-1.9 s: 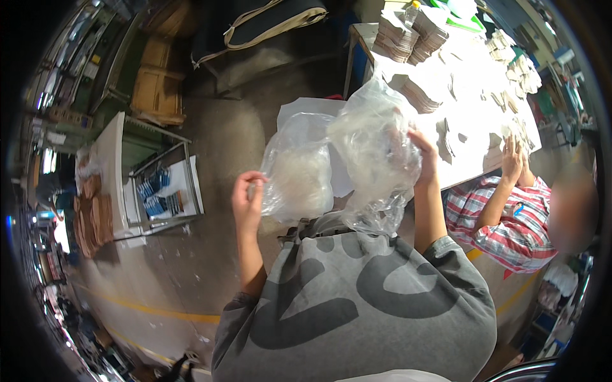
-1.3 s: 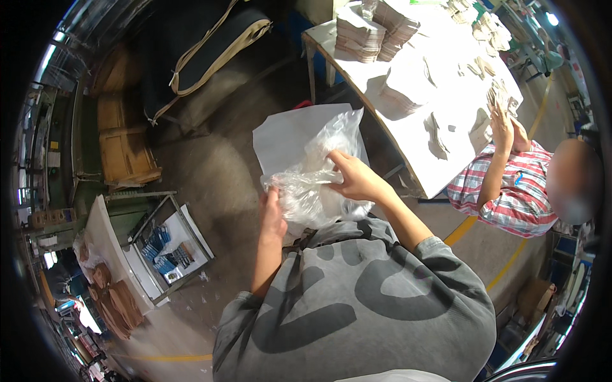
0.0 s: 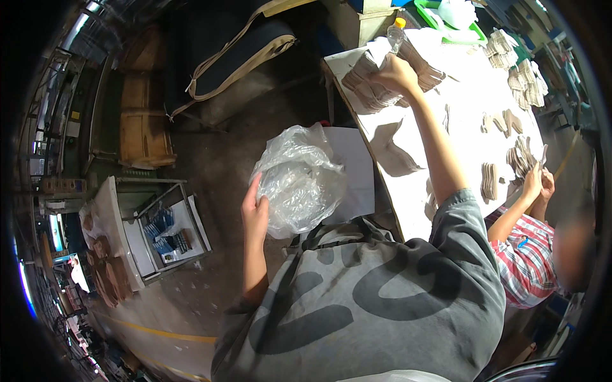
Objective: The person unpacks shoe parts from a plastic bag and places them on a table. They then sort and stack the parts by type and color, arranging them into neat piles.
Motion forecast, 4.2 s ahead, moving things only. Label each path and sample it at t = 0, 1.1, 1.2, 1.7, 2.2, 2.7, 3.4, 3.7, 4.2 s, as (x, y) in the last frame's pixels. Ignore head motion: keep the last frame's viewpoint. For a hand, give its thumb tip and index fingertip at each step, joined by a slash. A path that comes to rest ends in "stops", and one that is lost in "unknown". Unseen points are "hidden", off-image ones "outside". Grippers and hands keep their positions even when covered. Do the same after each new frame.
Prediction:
clear plastic bag: (299, 180) (341, 166) (341, 165) (377, 190) (387, 164) (396, 214) (401, 230) (400, 218) (430, 182)
bundle of plastic bags: hidden (278, 204) (279, 203) (282, 186) (307, 192) (328, 211) (351, 226) (355, 218) (360, 206)
stack of cut shoe parts: (371, 81) (327, 187) (328, 185) (373, 154) (382, 148) (410, 180) (418, 206) (418, 206) (421, 193)
left hand: (264, 197)/(259, 174) (292, 172)/(317, 121) (295, 176)/(325, 128) (324, 284)/(377, 293) (362, 235)/(364, 216) (337, 295)/(348, 292) (354, 181)/(374, 185) (345, 160)/(363, 141) (382, 120)/(400, 129)
right hand: (369, 78)/(381, 66) (343, 221)/(342, 209) (345, 222)/(342, 210) (371, 189)/(378, 185) (378, 184)/(389, 170) (425, 217)/(424, 198) (439, 242)/(443, 223) (485, 274)/(508, 254) (495, 207)/(484, 203)

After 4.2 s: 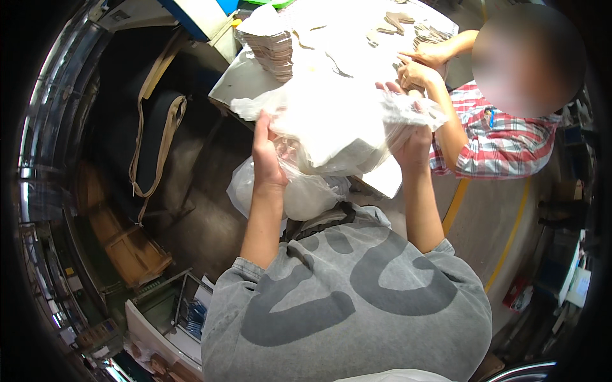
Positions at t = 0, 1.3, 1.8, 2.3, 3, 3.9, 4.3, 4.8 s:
clear plastic bag: (335, 129) (340, 147) (341, 154) (344, 153) (340, 157) (344, 150) (355, 163) (358, 172)
bundle of plastic bags: (296, 194) (276, 179) (277, 175) (281, 174) (289, 176) (310, 180) (288, 174) (292, 179)
stack of cut shoe parts: (344, 143) (343, 156) (344, 156) (345, 156) hidden (343, 158) hidden hidden
left hand: (259, 115)/(282, 109) (312, 143)/(322, 136) (347, 148)/(346, 124) (351, 156)/(317, 107) (342, 152)/(339, 139) (303, 117)/(315, 124) (361, 160)/(362, 143) (356, 161)/(346, 127)
right hand: (416, 100)/(402, 105) (377, 131)/(363, 130) (344, 184)/(337, 165) (360, 129)/(349, 139) (342, 158)/(354, 151) (369, 153)/(378, 160) (367, 180)/(361, 154) (357, 173)/(351, 157)

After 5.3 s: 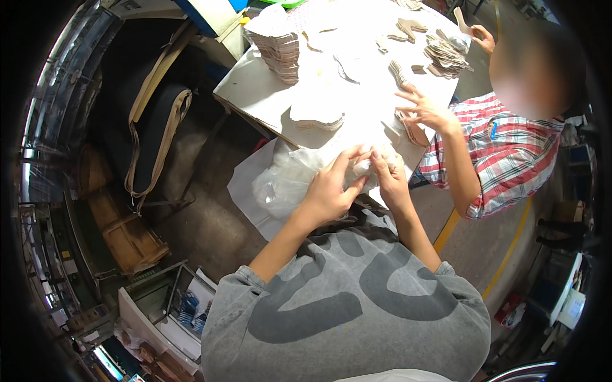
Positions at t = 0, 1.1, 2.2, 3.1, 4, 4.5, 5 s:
clear plastic bag: (356, 174) (353, 174) (288, 192) (236, 176) hidden hidden hidden
bundle of plastic bags: (287, 181) (286, 182) (272, 218) (234, 244) (247, 215) (258, 209) (244, 219)
clear plastic bag: hidden hidden hidden hidden (258, 156) (256, 163) (246, 185)
stack of cut shoe parts: hidden hidden (287, 193) (236, 176) hidden hidden hidden
left hand: (361, 174)/(362, 142) (362, 168)/(360, 152) (249, 248)/(251, 238) (238, 262)/(217, 242) (238, 221)/(204, 209) (233, 206)/(222, 202) (207, 224)/(208, 222)
right hand: (370, 156)/(360, 162) (366, 168)/(377, 167) (338, 194)/(329, 177) (257, 222)/(251, 223) (267, 139)/(257, 142) (286, 121)/(282, 121) (261, 147)/(259, 143)

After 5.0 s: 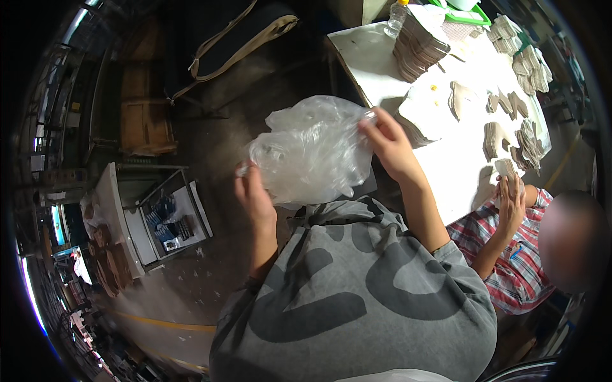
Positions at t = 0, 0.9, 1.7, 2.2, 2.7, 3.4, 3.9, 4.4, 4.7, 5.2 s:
bundle of plastic bags: (292, 177) (284, 183) hidden hidden hidden hidden hidden (290, 137) (307, 163) (344, 178)
clear plastic bag: (318, 148) (322, 155) (338, 172) (338, 160) (330, 168) (334, 164) (329, 164) (362, 169) (389, 198) (415, 235)
thick stack of cut shoe parts: (412, 61) (412, 61) (412, 61) (412, 61) (412, 61) (410, 61) (453, 49) (352, 167) (389, 165) (422, 206)
short stack of cut shoe parts: (426, 33) (426, 33) (426, 33) (426, 33) (421, 25) (381, 63) stops
left hand: (252, 161)/(251, 158) (309, 169)/(299, 162) (292, 173)/(294, 160) (280, 163)/(286, 163) (284, 170)/(288, 173) (295, 170)/(288, 157) (282, 149)/(295, 150) (358, 221)/(385, 199) (348, 278)/(385, 273) (353, 277)/(388, 280)
right hand: (358, 125)/(355, 118) (341, 166)/(341, 142) (372, 141)/(370, 135) (393, 73)/(406, 52) (418, 35)/(431, 32) (398, 39)/(416, 44) (445, 59)/(450, 53) (344, 196)/(343, 170) (385, 211)/(379, 190) (417, 219)/(417, 203)

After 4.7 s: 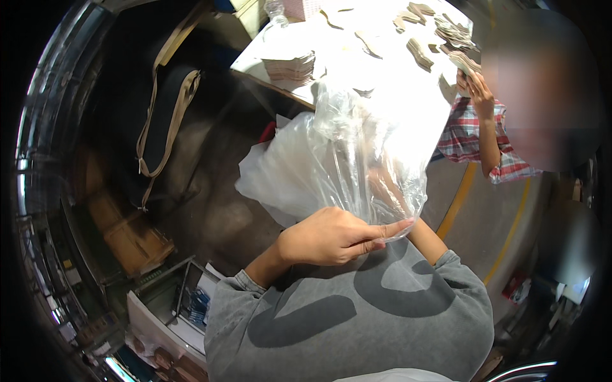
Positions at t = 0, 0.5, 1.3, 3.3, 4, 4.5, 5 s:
bundle of plastic bags: (282, 177) (319, 166) (311, 157) (350, 153) (357, 165) (363, 152) (353, 158)
clear plastic bag: (368, 158) (413, 171) (389, 171) (404, 161) (396, 146) (434, 127) (406, 130)
thick stack of cut shoe parts: (352, 134) (403, 147) (390, 162) hidden hidden hidden hidden
short stack of cut shoe parts: (289, 57) (289, 57) (289, 57) (408, 159) (400, 143) (401, 138) (402, 132)
left hand: (382, 244)/(409, 217) (386, 239)/(416, 220) (354, 171)/(369, 164) (416, 186)/(427, 169) (373, 113)/(378, 87) (350, 76)/(360, 56) (384, 116)/(389, 100)
right hand: (374, 172)/(358, 159) (406, 159)/(396, 147) (291, 61)/(295, 41) (426, 158)/(415, 152) (417, 154)/(418, 149) (499, 142)/(525, 123) (439, 137)/(443, 116)

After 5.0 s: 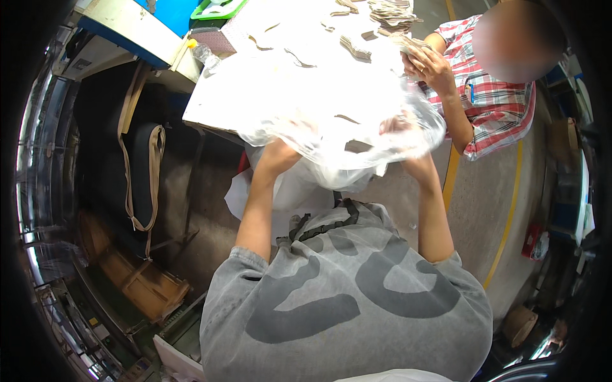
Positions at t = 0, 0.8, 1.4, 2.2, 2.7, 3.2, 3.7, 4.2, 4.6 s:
bundle of plastic bags: (296, 189) (278, 171) (284, 161) hidden hidden hidden hidden hidden hidden
clear plastic bag: (346, 143) (347, 148) (348, 141) (331, 150) (329, 146) (333, 144) (339, 143) (344, 150) (349, 156)
left hand: (318, 137)/(321, 118) (333, 128)/(345, 121) (343, 127)/(322, 93) (320, 139)/(326, 124) (281, 109)/(293, 113) (284, 114)/(292, 116) (334, 127)/(338, 123) (347, 139)/(332, 105) (353, 141)/(357, 137)
right hand: (384, 140)/(389, 113) (375, 103)/(375, 118) (359, 98)/(343, 98) (326, 126)/(340, 119) (357, 136)/(360, 131) (384, 125)/(392, 128) (347, 137)/(339, 124) (346, 147)/(346, 149) (356, 136)/(353, 141)

